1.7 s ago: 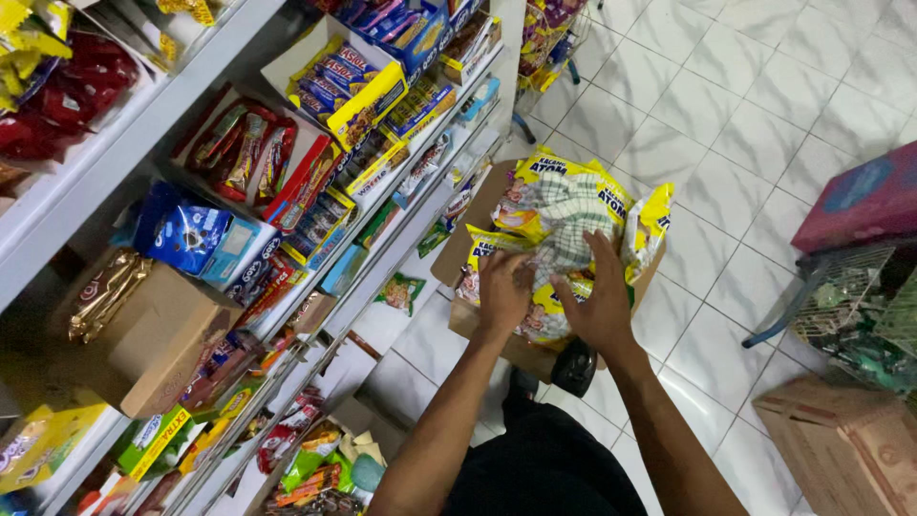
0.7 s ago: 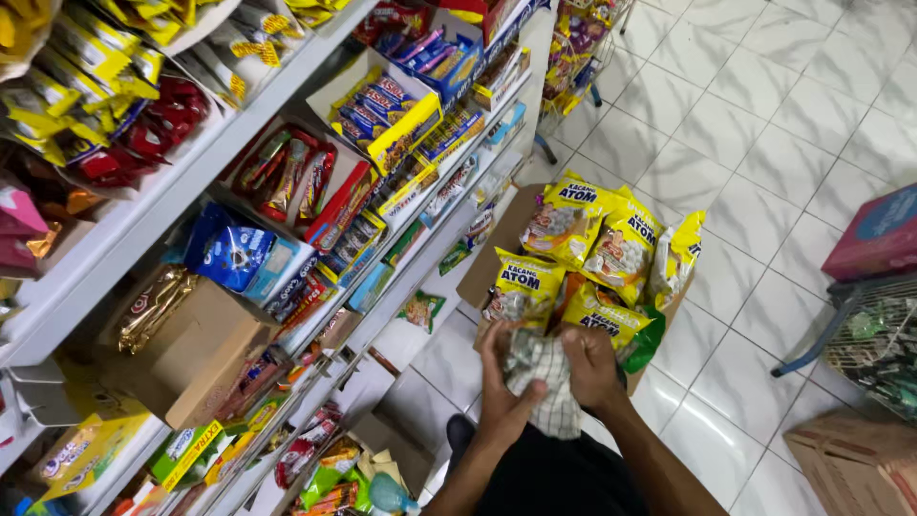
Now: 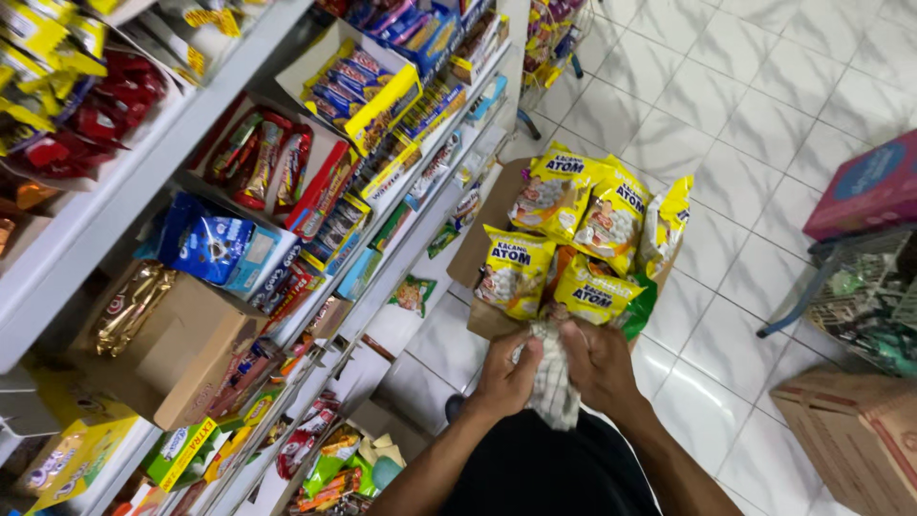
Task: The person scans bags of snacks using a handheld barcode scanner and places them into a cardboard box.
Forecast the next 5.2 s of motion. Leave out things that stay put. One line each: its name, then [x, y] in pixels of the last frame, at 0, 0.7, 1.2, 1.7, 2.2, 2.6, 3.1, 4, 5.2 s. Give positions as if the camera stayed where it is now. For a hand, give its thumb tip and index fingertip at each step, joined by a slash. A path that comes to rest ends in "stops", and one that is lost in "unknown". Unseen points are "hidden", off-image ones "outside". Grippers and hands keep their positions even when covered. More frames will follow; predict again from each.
white checkered cloth: [552, 376] [554, 346] [544, 345] [573, 344] [527, 291] [564, 326] [557, 318] [551, 348] [550, 381]
black handheld barcode scanner: [604, 358] [604, 358] [604, 358] [604, 358] [604, 358] [602, 356] [613, 363] [661, 320] [649, 316]
yellow Kacang Atom snack bag: [598, 294] [598, 294] [598, 294] [598, 294] [598, 294] [598, 294] [598, 294] [598, 294] [594, 325]
left hand: [537, 341]/[544, 344] [546, 336]/[540, 309] [536, 327]/[516, 317] [574, 344]/[568, 319] [510, 275]/[500, 267] [556, 315]/[542, 295] [540, 308]/[531, 296] [543, 329]/[539, 317] [556, 325]/[560, 321]
right hand: [568, 324]/[563, 339] [592, 320]/[600, 308] [547, 338]/[566, 346] [561, 338]/[558, 295] [624, 355]/[625, 344] [603, 365]/[578, 343] [614, 393]/[604, 344] [634, 336]/[641, 331] [614, 341]/[620, 316]

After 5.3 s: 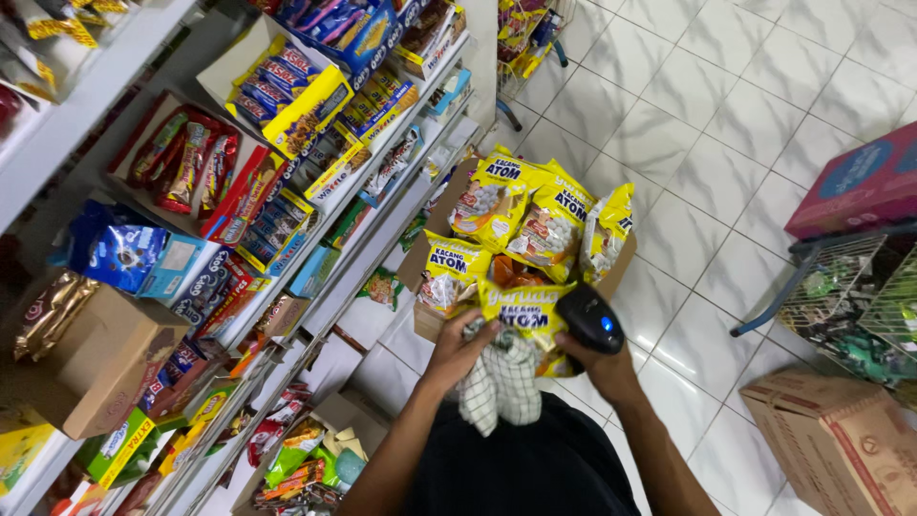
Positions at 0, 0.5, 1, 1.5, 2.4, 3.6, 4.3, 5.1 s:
white checkered cloth: [499, 381] [535, 335] [509, 337] stops
black handheld barcode scanner: [590, 321] [672, 303] [626, 293] [564, 293] [415, 392] [398, 365] [406, 345] [404, 335]
yellow Kacang Atom snack bag: [527, 324] [597, 297] [554, 298] [471, 316] [307, 424] [276, 440] [290, 384] [302, 372]
left hand: [498, 324]/[500, 313] [519, 345]/[529, 309] [508, 338]/[490, 289] [478, 333]/[469, 310] [356, 446]/[310, 410] [320, 445]/[310, 438] [351, 388]/[311, 363] [364, 375]/[322, 349]
right hand: [560, 339]/[568, 315] [632, 313]/[645, 293] [591, 309]/[602, 282] [534, 317]/[538, 294] [385, 426]/[393, 384] [380, 393]/[382, 361] [384, 374]/[388, 356] [381, 366]/[383, 345]

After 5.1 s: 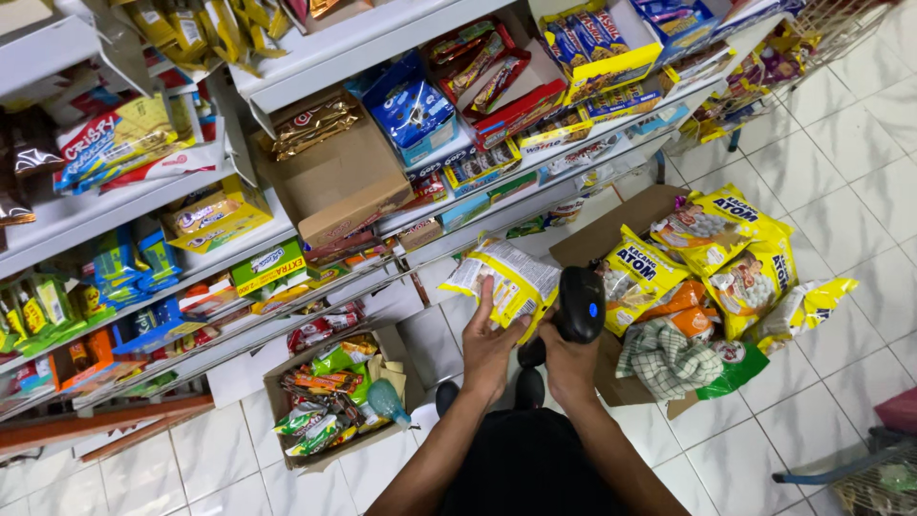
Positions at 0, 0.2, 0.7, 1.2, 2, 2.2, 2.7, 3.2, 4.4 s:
black handheld barcode scanner: [579, 305] [557, 312] [539, 344] [541, 350] [560, 320] [568, 314] [570, 317] [547, 360] [495, 264]
yellow Kacang Atom snack bag: [504, 284] [477, 272] [466, 276] [471, 279] [497, 282] [501, 278] [500, 277] [478, 271] [352, 270]
left hand: [524, 320]/[490, 278] [508, 323]/[465, 268] [497, 333]/[450, 270] [501, 334]/[460, 267] [522, 324]/[506, 281] [527, 322]/[512, 283] [527, 337]/[508, 279] [508, 338]/[492, 274] [351, 308]/[355, 276]
right hand: [540, 320]/[553, 304] [537, 334]/[543, 328] [527, 374]/[541, 375] [528, 381]/[544, 379] [526, 339]/[531, 333] [536, 333]/[542, 324] [540, 339]/[546, 332] [537, 390]/[545, 353] [458, 304]/[445, 272]

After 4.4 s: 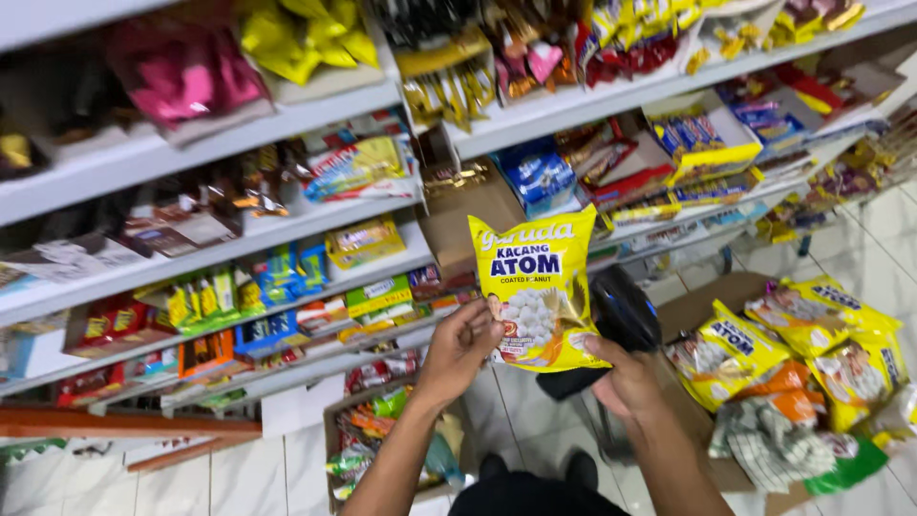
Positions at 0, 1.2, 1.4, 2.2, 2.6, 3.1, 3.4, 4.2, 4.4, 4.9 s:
black handheld barcode scanner: [623, 312] outside hidden outside outside outside outside [754, 156] [815, 268] [804, 467]
yellow Kacang Atom snack bag: [534, 290] hidden hidden outside outside outside outside hidden hidden hidden
yellow Kacang Atom snack bag: [724, 354] [724, 354] [724, 354] [724, 354] [724, 354] [724, 354] [724, 354] [724, 354] [724, 354] [727, 373]
left hand: [503, 326]/[506, 301] outside outside outside outside outside outside [666, 151]/[704, 78] [735, 248]/[772, 202] [699, 370]/[702, 337]
right hand: [587, 342]/[569, 314] outside unknown

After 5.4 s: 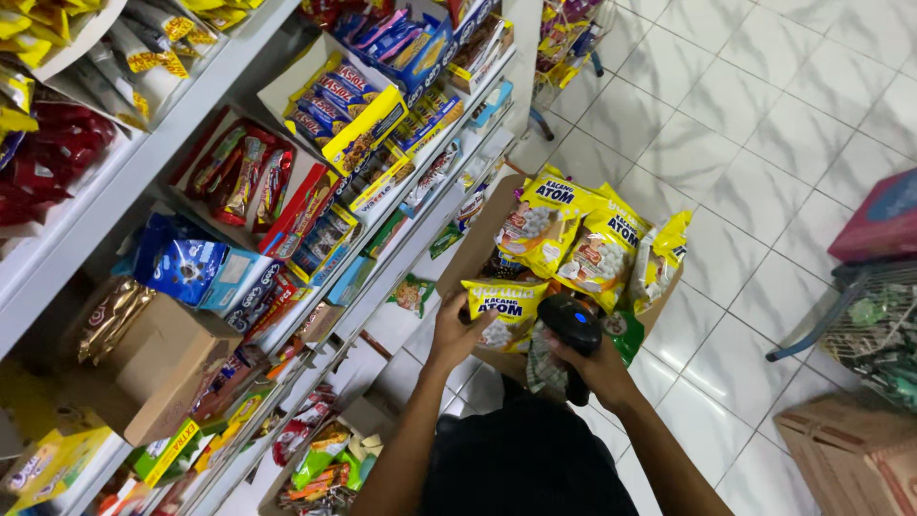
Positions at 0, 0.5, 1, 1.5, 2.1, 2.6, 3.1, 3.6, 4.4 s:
black handheld barcode scanner: [570, 324] [534, 321] [494, 331] [450, 350] [478, 346] [469, 331] [435, 330] [438, 309] [395, 394]
yellow Kacang Atom snack bag: [503, 312] [468, 341] [434, 363] [387, 391] [421, 390] [408, 353] [366, 361] [351, 348] [299, 328]
left hand: [496, 312]/[483, 293] [446, 328]/[443, 313] [401, 355]/[414, 354] [337, 379]/[356, 377] [363, 370]/[383, 379] [406, 372]/[369, 336] [348, 373]/[377, 346] [370, 392]/[327, 353] [357, 375]/[325, 337]
right hand: [553, 347]/[550, 328] [518, 357]/[524, 339] [466, 375]/[474, 342] [431, 397]/[434, 355] [455, 389]/[453, 358] [435, 360]/[441, 330] [415, 363]/[417, 343] [411, 341]/[417, 324] [390, 433]/[407, 432]

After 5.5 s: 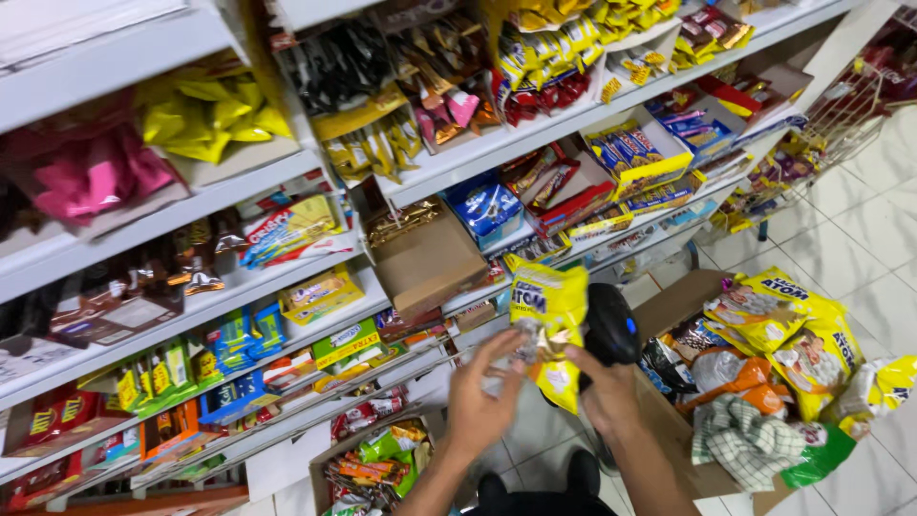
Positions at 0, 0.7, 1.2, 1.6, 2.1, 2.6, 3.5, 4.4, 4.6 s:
black handheld barcode scanner: [609, 325] [573, 131] outside outside outside outside outside [755, 267] [812, 364]
yellow Kacang Atom snack bag: [546, 328] [429, 221] outside outside outside outside outside hidden hidden
left hand: [520, 367]/[504, 326] [404, 272]/[387, 216] outside outside outside outside outside [719, 212]/[769, 177] [738, 312]/[764, 291]
right hand: [567, 355]/[582, 317] [490, 197]/[521, 109] outside outside outside outside outside [731, 309]/[768, 255] [772, 375]/[784, 371]

